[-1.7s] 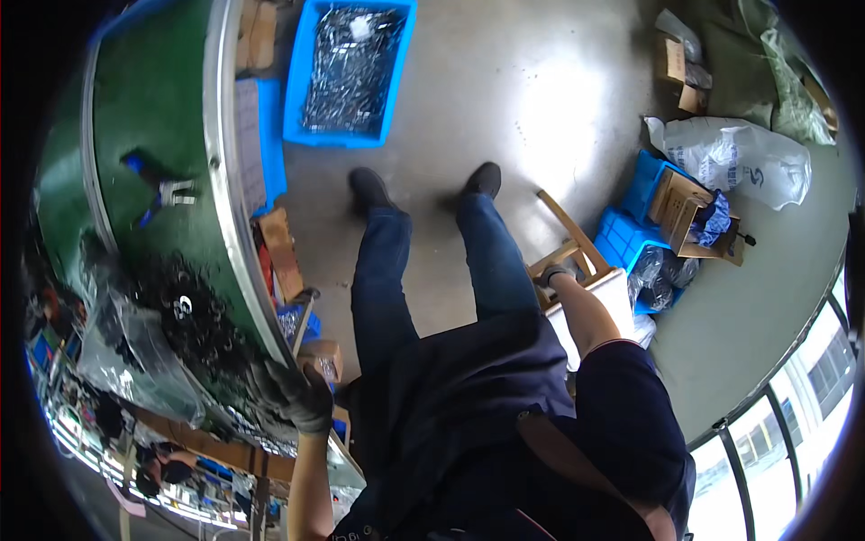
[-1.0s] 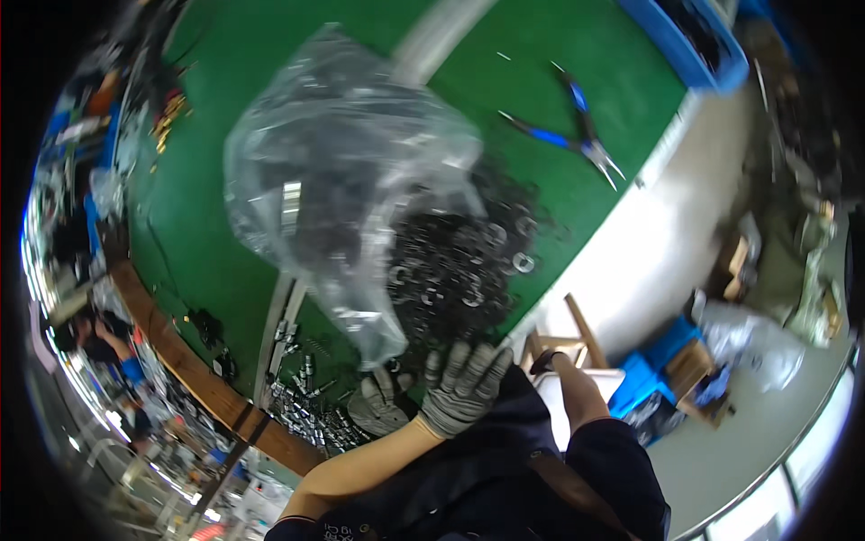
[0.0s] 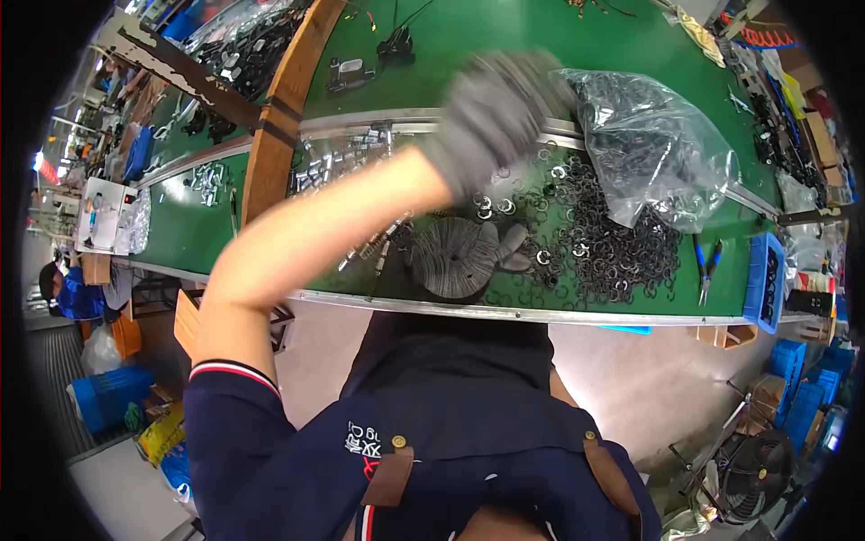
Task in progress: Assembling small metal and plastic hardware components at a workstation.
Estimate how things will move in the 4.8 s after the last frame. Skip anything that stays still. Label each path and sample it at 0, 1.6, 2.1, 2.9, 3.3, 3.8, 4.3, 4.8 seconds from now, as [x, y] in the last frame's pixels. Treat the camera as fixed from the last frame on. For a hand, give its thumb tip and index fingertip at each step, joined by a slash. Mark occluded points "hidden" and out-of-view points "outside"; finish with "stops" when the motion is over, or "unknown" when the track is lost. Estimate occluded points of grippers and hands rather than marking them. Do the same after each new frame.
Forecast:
black plastic housing with wire: [396, 49] [381, 285] [358, 256] [285, 229] [288, 256] stops
silver metal pin: hidden hidden hidden [511, 175] [440, 240] [438, 254] [448, 266] [456, 257]
dark coil spring: hidden hidden hidden hidden [420, 243] [424, 250] [436, 265] hidden
left hand: [544, 128]/[562, 89] [389, 318]/[392, 268] [368, 278]/[366, 231] [300, 219]/[278, 201] [398, 243]/[403, 231] [398, 249]/[401, 235] [415, 277]/[421, 251] [416, 318]/[426, 294]
right hand: [521, 339]/[520, 339] [488, 123]/[483, 113] [504, 145]/[504, 137] [490, 183]/[507, 178] [412, 255]/[414, 240] [434, 262]/[434, 227] [443, 277]/[447, 234] [441, 309]/[433, 293]

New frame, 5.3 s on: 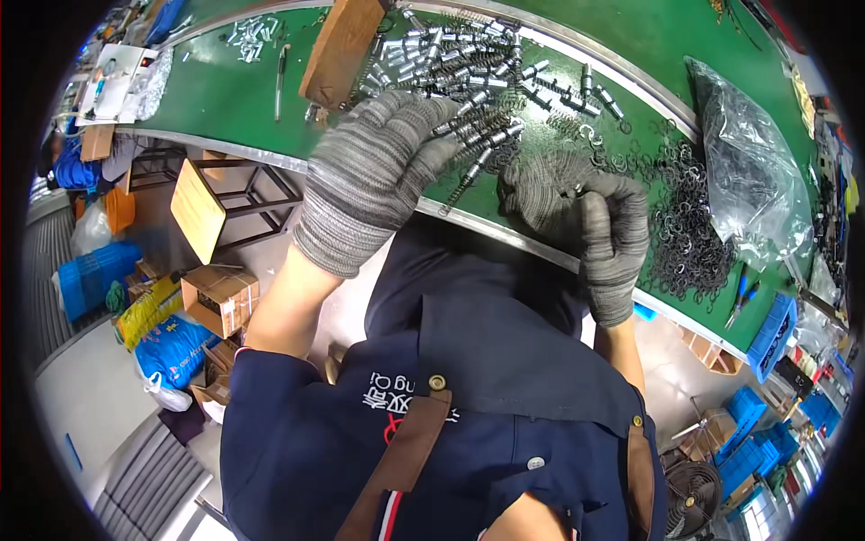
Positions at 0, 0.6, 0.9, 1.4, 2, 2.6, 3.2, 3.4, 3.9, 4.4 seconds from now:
silver metal pin: [578, 191] [567, 198] [561, 202] [551, 208] stops
dark coil spring: hidden hidden hidden hidden hidden hidden hidden [645, 207] [611, 200] [609, 205]
left hand: [443, 152]/[453, 116] [513, 235]/[528, 219] [562, 304]/[582, 289] [526, 322]/[554, 292] [445, 282]/[485, 244] [517, 235]/[525, 207] [556, 128]/[560, 115] [557, 129]/[562, 116] [595, 188]/[598, 187] [595, 195]/[596, 191]
right hand: [582, 203]/[584, 187] [561, 203]/[571, 188] [568, 200]/[580, 186] [578, 215]/[588, 204] [784, 301]/[789, 303] [784, 265]/[790, 266] [709, 248]/[715, 230] [665, 208]/[666, 184] [625, 198]/[624, 173] [624, 196]/[619, 177]

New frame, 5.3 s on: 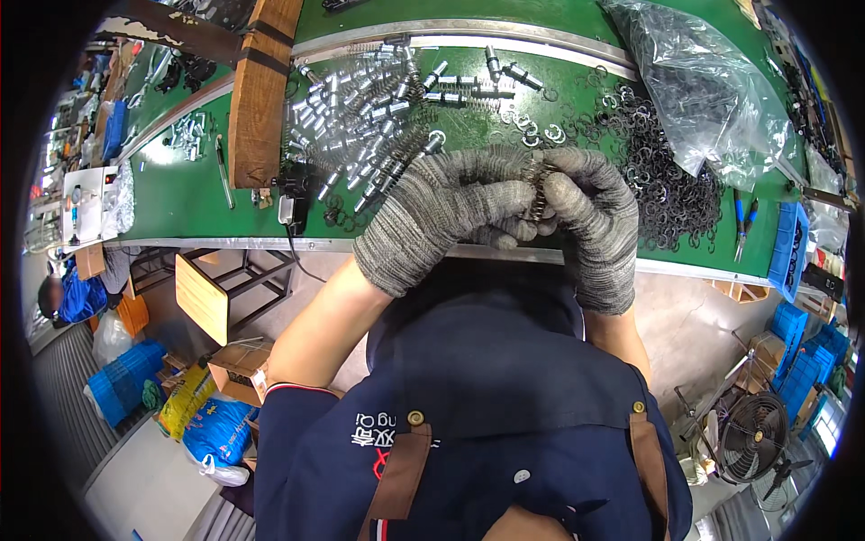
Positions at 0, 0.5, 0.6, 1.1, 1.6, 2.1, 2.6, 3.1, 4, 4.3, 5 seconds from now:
silver metal pin: [523, 77] [523, 77] [523, 77] [523, 77] [523, 77] [537, 96] [556, 124] [570, 132] [492, 137] [491, 150] [481, 173]
dark coil spring: [538, 193] [537, 194] [537, 194] [538, 194] [542, 189] [563, 191] [575, 170] [565, 164] [543, 154] [536, 166] [531, 184]
left hand: [522, 190]/[531, 181] [520, 191]/[529, 182] [520, 191]/[528, 182] [523, 195]/[534, 183] [510, 178]/[508, 166] [514, 69]/[514, 62] [553, 115]/[550, 113] [549, 120]/[550, 112] [515, 146]/[515, 131] [515, 163]/[509, 146] [507, 179]/[502, 169]

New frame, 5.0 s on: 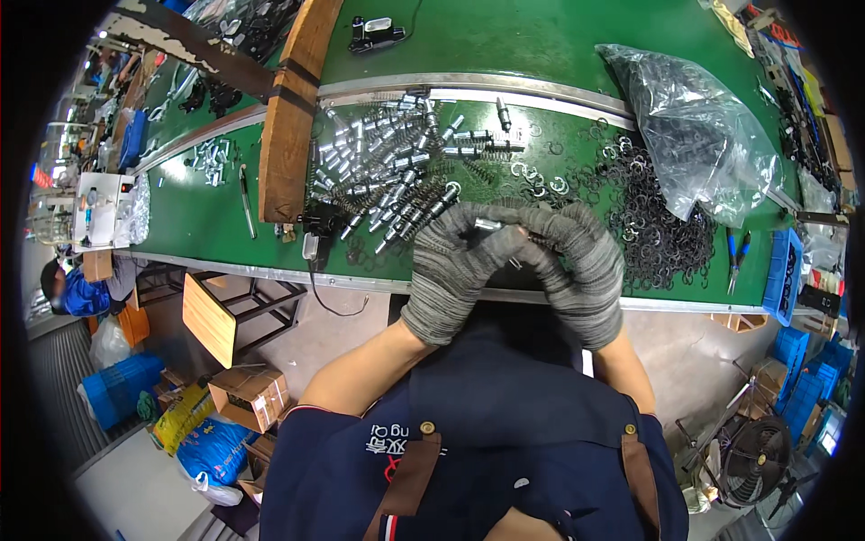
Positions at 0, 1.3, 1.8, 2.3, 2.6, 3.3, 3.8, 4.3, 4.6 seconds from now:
black plastic housing with wire: [318, 234] [318, 234] [318, 234] [318, 234] [318, 234] [315, 231] [340, 266] [460, 267] [431, 255]
silver metal pin: [512, 261] [512, 261] [512, 261] [512, 261] [512, 255] [513, 245] [527, 113] [526, 218] [461, 256]
silver metal pin: [492, 226] [535, 112] stops
silver metal pin: [503, 115] hidden [514, 193] [516, 224] hidden hidden hidden hidden hidden
dark coil spring: [535, 237] [565, 119] stops
dark coil spring: [477, 230] [477, 230] hidden hidden hidden hidden hidden [480, 260] hidden
left hand: [514, 232]/[511, 222] [485, 109]/[498, 105] [502, 204]/[510, 182] [506, 240]/[514, 222] [519, 244]/[521, 229] [330, 245]/[304, 213] [351, 290]/[347, 223] [482, 305]/[465, 235] [458, 286]/[444, 226]
right hand: [519, 242]/[529, 224] [572, 199]/[576, 189] [542, 205]/[551, 188] [530, 228]/[537, 218] [531, 241]/[530, 220] [507, 257]/[519, 233] [516, 126]/[531, 116] [508, 236]/[502, 195] [466, 271]/[463, 220]

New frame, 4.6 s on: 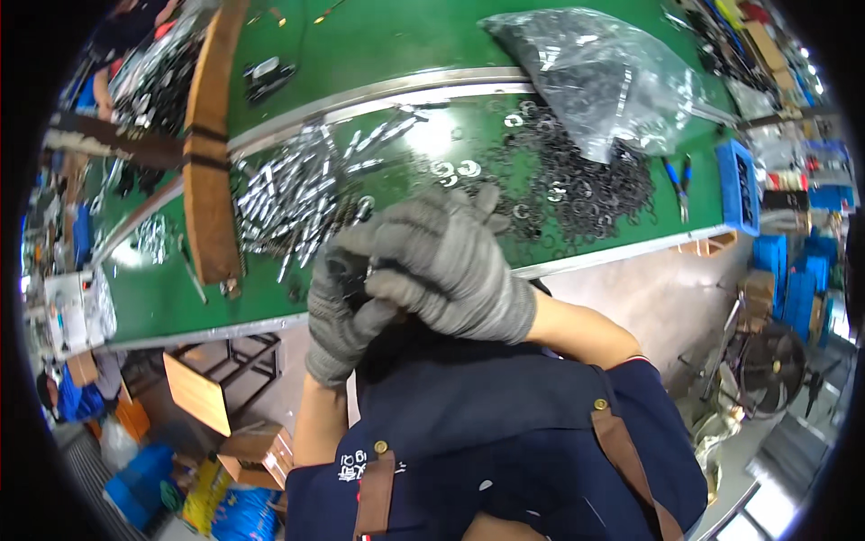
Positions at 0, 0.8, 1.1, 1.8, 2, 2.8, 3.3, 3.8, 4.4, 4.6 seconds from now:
black plastic housing with wire: [351, 275] [378, 267] [452, 263] [435, 299] [431, 296] [431, 267] [433, 262] [427, 252] [445, 252] [441, 231]
blue-handled pliers: [681, 189] [706, 199] [609, 211] [484, 251] [520, 238] [540, 153] [553, 157] [546, 168] [446, 143] [194, 190]
silver metal pin: [374, 268] [354, 229] [440, 222] [447, 253] [429, 253] [430, 257] [426, 260] [416, 246] [448, 229] [445, 224]
left hand: [382, 297]/[361, 243] [348, 280]/[376, 211] [442, 259]/[456, 218] [444, 274]/[467, 237] [423, 280]/[445, 241] [473, 266]/[442, 236] [466, 274]/[429, 239] [461, 262]/[420, 226] [470, 250]/[442, 215] [473, 246]/[441, 209]
right hand: [375, 281]/[357, 234] [712, 187]/[713, 184] [635, 189]/[629, 182] [555, 227]/[478, 158] [618, 240]/[528, 136] [564, 168]/[584, 86] [549, 173]/[587, 118] [523, 170]/[516, 152] [451, 133]/[443, 122] [224, 183]/[205, 180]

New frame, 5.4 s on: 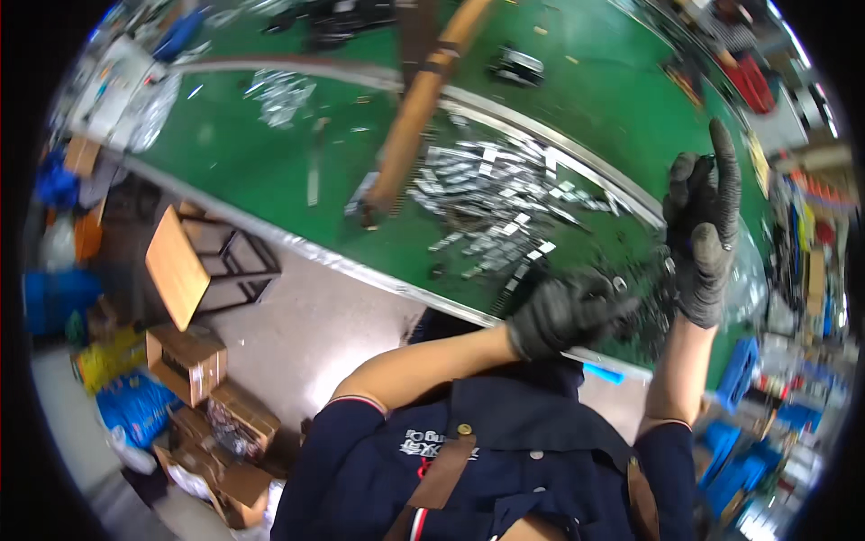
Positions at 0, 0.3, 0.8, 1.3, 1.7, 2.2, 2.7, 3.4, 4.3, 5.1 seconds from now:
black plastic housing with wire: [611, 298] [604, 309] [593, 301] [581, 294] [583, 294] [582, 294] [584, 296] [605, 305] [611, 313] [599, 314]
blue-handled pliers: [696, 210] [704, 317] [680, 322] [685, 312] [687, 323] [679, 319] [684, 319] [687, 314] [705, 327] hidden
silver metal pin: [619, 284] [609, 284] [593, 284] [577, 284] [579, 283] [579, 282] [582, 284] [601, 292] [611, 305] hidden
left hand: [606, 321]/[634, 294] [613, 310]/[628, 288] [595, 313]/[599, 279] [584, 306]/[582, 273] [587, 306]/[585, 272] [586, 305]/[583, 271] [588, 307]/[588, 274] [600, 312]/[618, 276] [601, 327]/[614, 308] [595, 325]/[608, 302]
right hand: [681, 227]/[702, 122] [720, 321]/[734, 268] [692, 329]/[713, 289] [702, 320]/[722, 284] [703, 330]/[723, 293] [682, 324]/[706, 290] [688, 320]/[710, 288] [699, 304]/[710, 278] [725, 324]/[717, 263] [682, 295]/[679, 269]

